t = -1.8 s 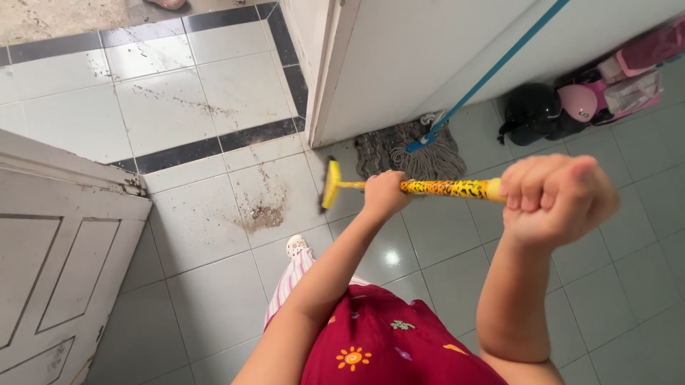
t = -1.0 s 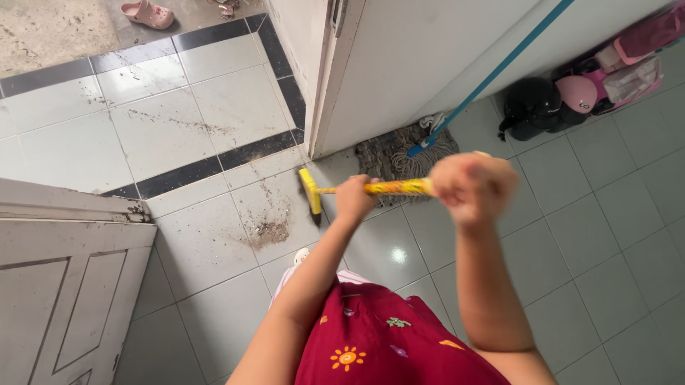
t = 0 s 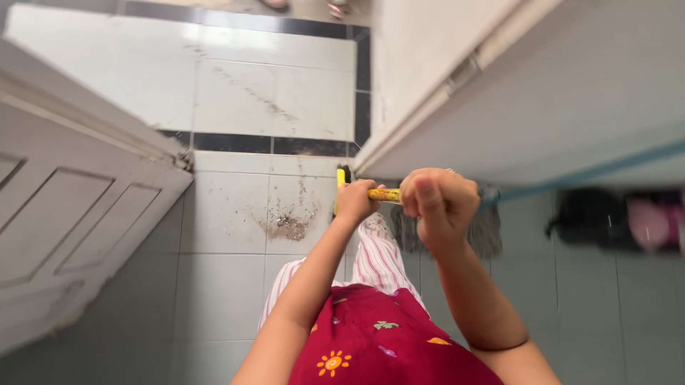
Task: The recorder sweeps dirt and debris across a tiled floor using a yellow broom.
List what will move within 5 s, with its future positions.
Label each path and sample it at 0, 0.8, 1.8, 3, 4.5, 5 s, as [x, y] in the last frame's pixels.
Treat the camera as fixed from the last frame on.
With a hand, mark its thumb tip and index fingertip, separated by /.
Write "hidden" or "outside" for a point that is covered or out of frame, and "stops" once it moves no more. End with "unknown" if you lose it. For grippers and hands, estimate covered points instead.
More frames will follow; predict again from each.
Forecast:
yellow broom: [379, 195] [348, 233] [365, 218] [371, 225] [397, 199] [375, 231]
left hand: [383, 188]/[375, 193] [332, 229]/[336, 237] [353, 213]/[356, 218] [358, 216]/[357, 221] [373, 171]/[379, 183] [361, 222]/[362, 225]
right hand: [425, 176]/[416, 206] [377, 143]/[398, 161] [407, 125]/[435, 134] [412, 185]/[440, 174] [475, 185]/[492, 185] [410, 166]/[435, 168]

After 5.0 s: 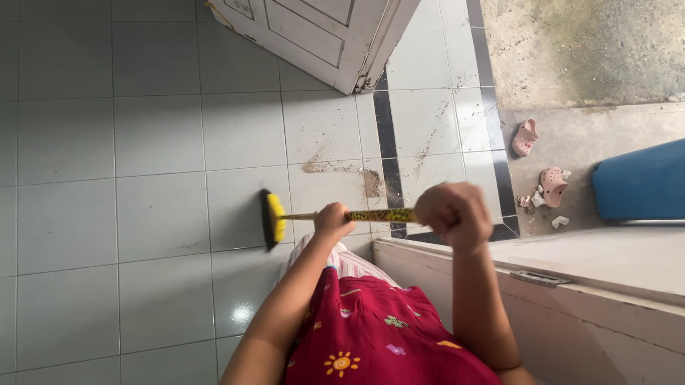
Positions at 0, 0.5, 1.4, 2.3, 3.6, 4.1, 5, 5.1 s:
yellow broom: [358, 216] [402, 199] [343, 121] [344, 115] [366, 105] [339, 96] [367, 80] [352, 83]
left hand: [350, 221]/[347, 223] [400, 206]/[397, 212] [364, 143]/[351, 154] [347, 144]/[343, 150] [380, 117]/[370, 133] [342, 124]/[335, 132] [366, 115]/[362, 123] [353, 111]/[344, 121]
right hand: [456, 190]/[455, 222] [474, 179]/[464, 216] [358, 75]/[362, 99] [378, 56]/[390, 83] [361, 81]/[381, 95] [429, 32]/[438, 61] outside/[470, 23] outside/[457, 27]

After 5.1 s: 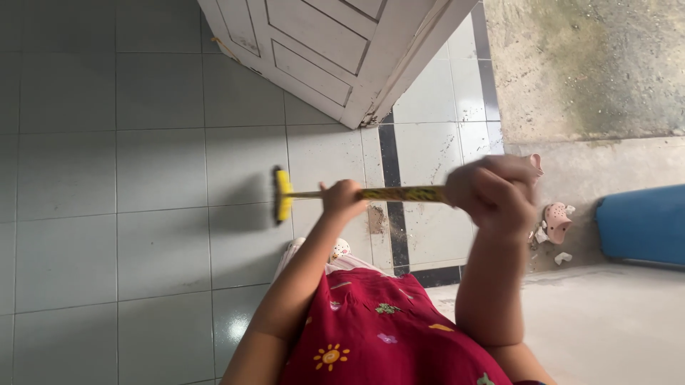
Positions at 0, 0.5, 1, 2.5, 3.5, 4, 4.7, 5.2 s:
yellow broom: [370, 194] [399, 197] [358, 96] [375, 106] [382, 110] [395, 92] [386, 116] [380, 108]
left hand: [366, 194]/[357, 204] [393, 199]/[390, 207] [355, 120]/[350, 126] [374, 139]/[374, 141] [378, 144]/[382, 144] [387, 136]/[402, 123] [390, 150]/[396, 144] [371, 140]/[371, 140]
right hand: [487, 181]/[491, 204] [451, 196]/[452, 207] [462, 34]/[466, 58] [425, 52]/[412, 76] [416, 58]/[408, 83] [496, 9]/[486, 49] [396, 65]/[402, 95] [485, 54]/[479, 88]

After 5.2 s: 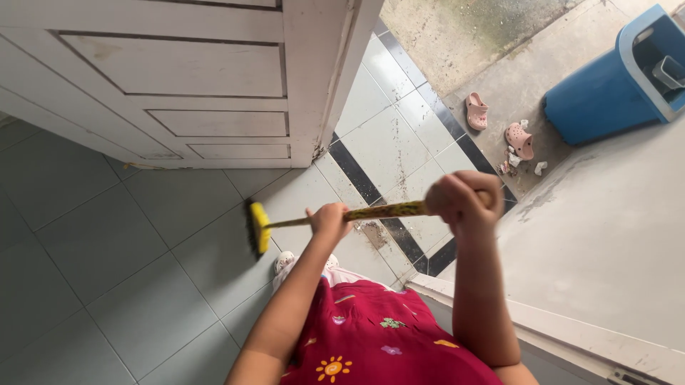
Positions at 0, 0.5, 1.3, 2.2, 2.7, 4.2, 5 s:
yellow broom: [355, 214] [400, 187] [396, 211] [360, 219] [349, 228] [355, 176] [340, 199]
left hand: [351, 218]/[350, 216] [396, 197]/[399, 189] [387, 259]/[380, 256] [361, 238]/[356, 233] [342, 264]/[337, 257] [357, 202]/[349, 195] [339, 235]/[331, 229]
right hand: [450, 177]/[463, 212] [432, 191]/[449, 212] [476, 153]/[465, 155] [384, 303]/[383, 297] [391, 191]/[359, 204] [376, 188]/[349, 202] [368, 164]/[342, 180]

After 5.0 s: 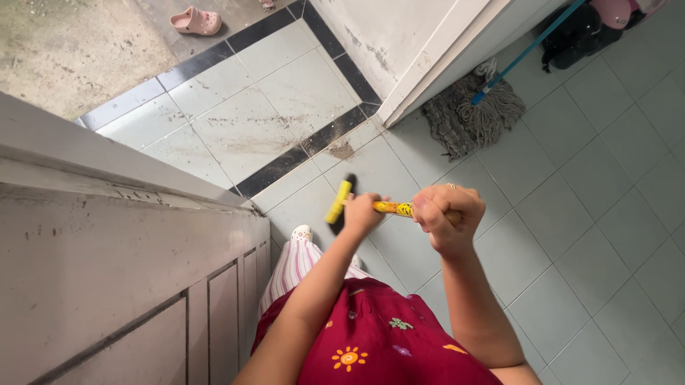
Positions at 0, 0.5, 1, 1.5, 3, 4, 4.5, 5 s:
yellow broom: [384, 207] [361, 194] [406, 205] [394, 169] [504, 125] [490, 106] [435, 98] [467, 92]
left hand: [390, 202]/[381, 208] [359, 190]/[355, 193] [412, 207]/[405, 209] [387, 171]/[377, 178] [487, 155]/[476, 160] [466, 148]/[466, 145] [425, 125]/[414, 129] [444, 129]/[450, 124]
right hand: [420, 196]/[436, 221] [469, 183]/[466, 205] [425, 177]/[436, 202] [506, 174]/[514, 193] [649, 60]/[645, 79] [612, 21]/[616, 52] [497, 43]/[508, 69] [640, 47]/[640, 59]

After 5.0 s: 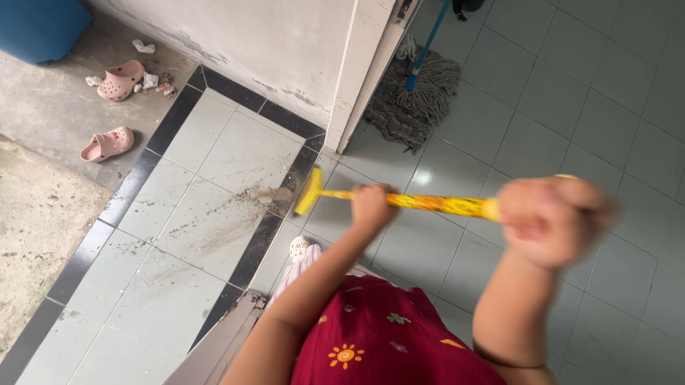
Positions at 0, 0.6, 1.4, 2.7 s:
yellow broom: [397, 200] [376, 194] [415, 199] [319, 170]
left hand: [393, 203]/[396, 194] [380, 193]/[374, 195] [420, 205]/[417, 204] [342, 164]/[334, 175]
right hand: [549, 193]/[555, 212] [404, 174]/[427, 199] [442, 169]/[441, 189] [352, 152]/[386, 164]

